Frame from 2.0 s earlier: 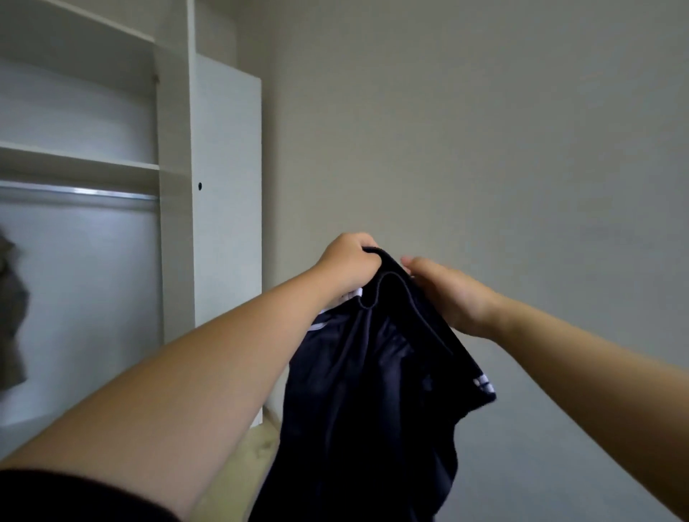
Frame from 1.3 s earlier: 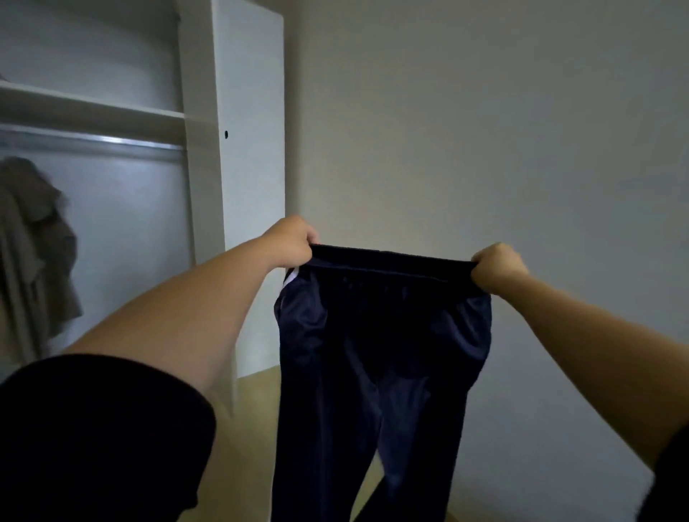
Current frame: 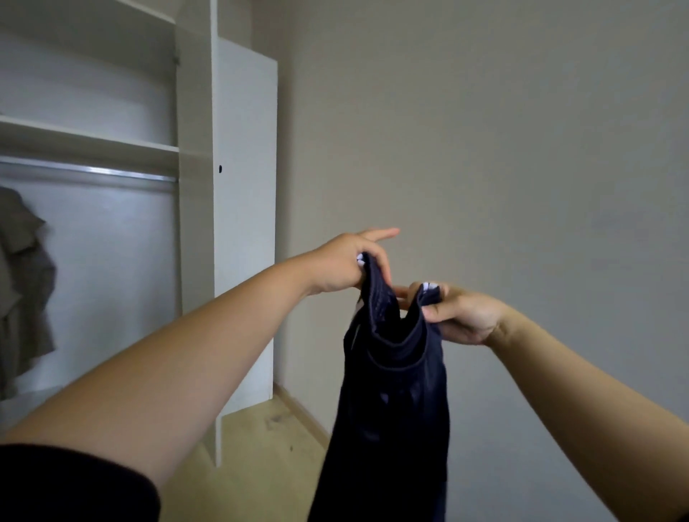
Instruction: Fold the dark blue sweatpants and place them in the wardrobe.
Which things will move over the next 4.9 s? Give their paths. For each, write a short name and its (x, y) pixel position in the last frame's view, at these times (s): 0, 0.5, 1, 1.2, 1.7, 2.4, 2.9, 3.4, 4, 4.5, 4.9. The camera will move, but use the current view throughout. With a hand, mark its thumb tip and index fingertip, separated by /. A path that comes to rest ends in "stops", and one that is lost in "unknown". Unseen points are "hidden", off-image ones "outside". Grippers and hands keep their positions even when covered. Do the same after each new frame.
dark blue sweatpants with white stripes: (388, 425) (402, 415) (409, 434) (420, 431) (417, 434) (425, 423) (451, 442) (492, 476) outside outside outside
left hand: (370, 283)/(389, 282) (390, 300)/(398, 306) (415, 305)/(407, 296) (414, 338)/(413, 314) (405, 311)/(375, 313) (410, 307)/(390, 303) (452, 310)/(446, 310) (514, 312)/(505, 314) outside outside outside
right hand: (410, 313)/(386, 305) (414, 306)/(403, 294) (428, 307)/(423, 301) (437, 291)/(429, 297) (443, 307)/(435, 311) (454, 299)/(468, 299) (463, 358)/(451, 369) (494, 410)/(490, 419) outside outside outside

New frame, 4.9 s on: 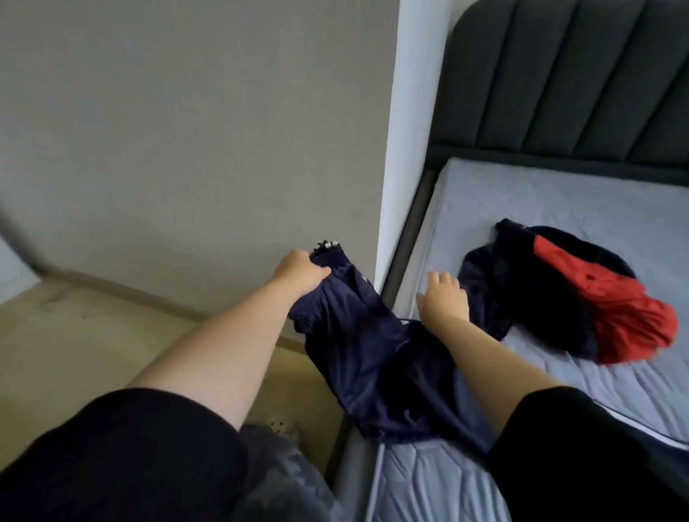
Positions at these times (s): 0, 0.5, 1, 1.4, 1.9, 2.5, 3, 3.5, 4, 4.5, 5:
dark blue sweatpants with white stripes: (420, 382) (466, 393) (526, 429) (523, 435) (516, 433) (496, 422) (491, 422) (499, 425) (496, 425) (501, 426) (507, 461)
left hand: (327, 267)/(318, 270) (317, 319)/(311, 307) (441, 375)/(450, 353) (496, 400)/(502, 373) (511, 404)/(516, 382) (495, 492)/(485, 466) (517, 463)/(538, 446) (531, 479)/(549, 492) (524, 480)/(545, 497) (568, 520)/(553, 506) (538, 470)/(528, 469)
right hand: (420, 291)/(431, 278) (390, 379)/(398, 354) (481, 405)/(485, 386) (569, 441)/(581, 412) (541, 431)/(534, 425) outside outside outside (679, 458)/(671, 446) (610, 488)/(616, 466) outside

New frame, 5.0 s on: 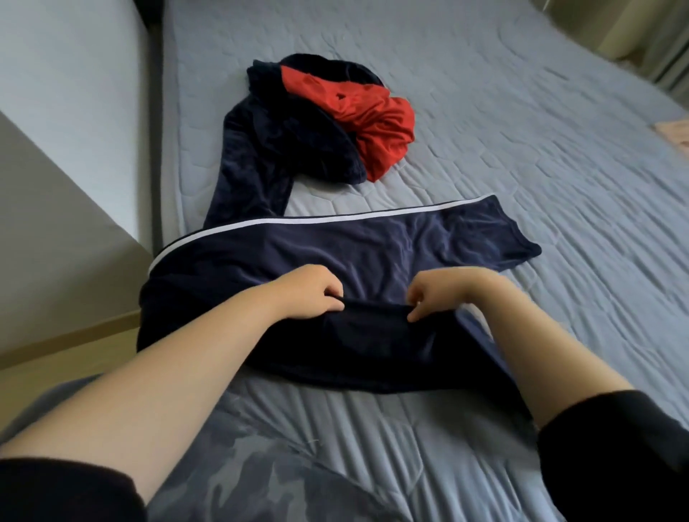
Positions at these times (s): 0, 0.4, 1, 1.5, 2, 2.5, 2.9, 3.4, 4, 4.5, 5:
dark blue sweatpants with white stripes: (318, 312) (315, 272) (315, 269) (317, 275) (314, 272) (319, 278) (283, 291) (268, 289) (277, 288) (268, 284) (239, 283)
left hand: (340, 304)/(334, 308) (323, 272)/(323, 237) (370, 300)/(376, 269) (372, 296)/(375, 266) (382, 286)/(381, 257) (309, 276)/(311, 248) (193, 256)/(195, 240) (190, 213)/(195, 221) (155, 318)/(153, 319) (137, 356)/(160, 361) (18, 340)/(33, 328)
right hand: (409, 317)/(416, 315) (407, 241)/(419, 221) (486, 221)/(484, 215) (478, 225)/(487, 239) (512, 243)/(528, 221) (367, 237)/(381, 216) (261, 226)/(267, 218) (256, 222)/(259, 222) (208, 278)/(205, 252) stops

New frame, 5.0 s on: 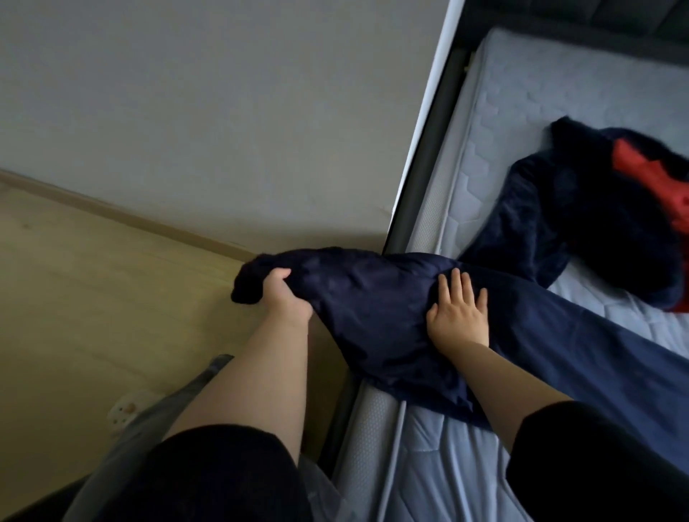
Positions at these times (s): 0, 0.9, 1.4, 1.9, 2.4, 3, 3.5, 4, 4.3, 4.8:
dark blue sweatpants with white stripes: (474, 334) (570, 383) (563, 379) (543, 369) (498, 361) (546, 375) (549, 379) (534, 375) (525, 370) (528, 381)
left hand: (293, 268)/(303, 263) (402, 359)/(402, 322) (379, 283)/(363, 258) (422, 321)/(411, 288) (351, 319)/(339, 330) (432, 389)/(414, 337) (410, 330)/(400, 340) (396, 324)/(388, 333) (389, 292)/(392, 295) (486, 367)/(497, 341)
right hand: (435, 306)/(444, 277) (515, 342)/(538, 327) (463, 284)/(462, 273) (478, 292)/(488, 261) (417, 251)/(438, 271) (485, 333)/(496, 342) (483, 333)/(501, 326) (453, 342)/(493, 318) (431, 327)/(468, 310) (507, 328)/(472, 323)

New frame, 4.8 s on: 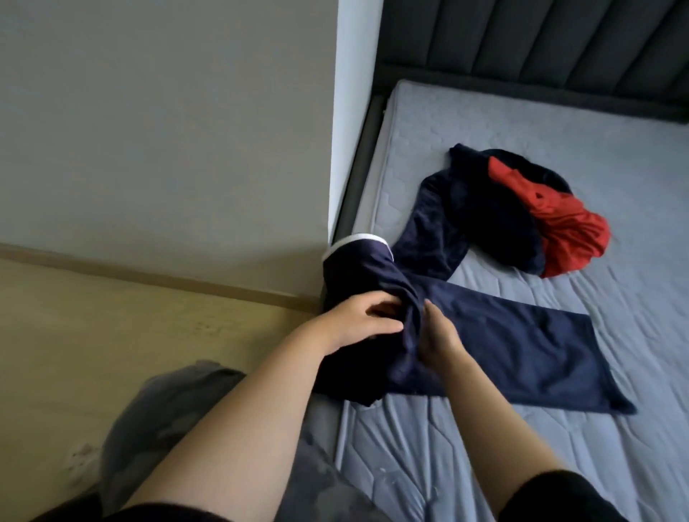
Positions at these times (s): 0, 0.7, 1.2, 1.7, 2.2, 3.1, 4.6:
dark blue sweatpants with white stripes: (436, 334) (436, 336) (428, 334) (430, 336) (420, 334) (409, 333) (414, 335)
left hand: (399, 324)/(406, 304) (364, 308)/(343, 284) (365, 309)/(340, 294) (340, 292)/(333, 303) (321, 289)/(321, 309) (333, 289)/(320, 289) (379, 307)/(348, 292)
right hand: (421, 301)/(397, 302) (441, 288)/(438, 312) (416, 251)/(424, 271) (424, 265)/(425, 292) (384, 282)/(378, 300) (377, 325)/(398, 309) (392, 274)/(400, 285)

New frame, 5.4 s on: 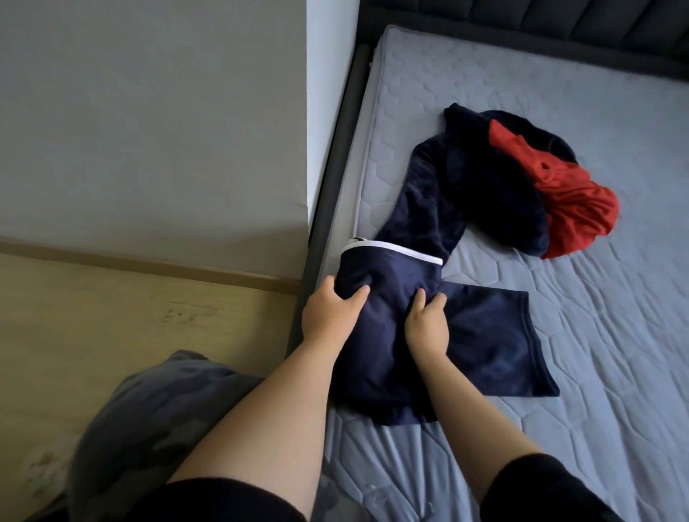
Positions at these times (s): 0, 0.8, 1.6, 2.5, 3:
dark blue sweatpants with white stripes: (409, 334) (374, 324) (421, 330) (416, 338) (405, 345)
left hand: (366, 284)/(347, 286) (356, 282)/(340, 264) (420, 359)/(418, 323) (369, 291)/(346, 293) (349, 332)/(342, 333)
right hand: (422, 289)/(424, 304) (359, 321)/(354, 303) (434, 337)/(433, 335) (464, 323)/(463, 328) (457, 339)/(466, 357)

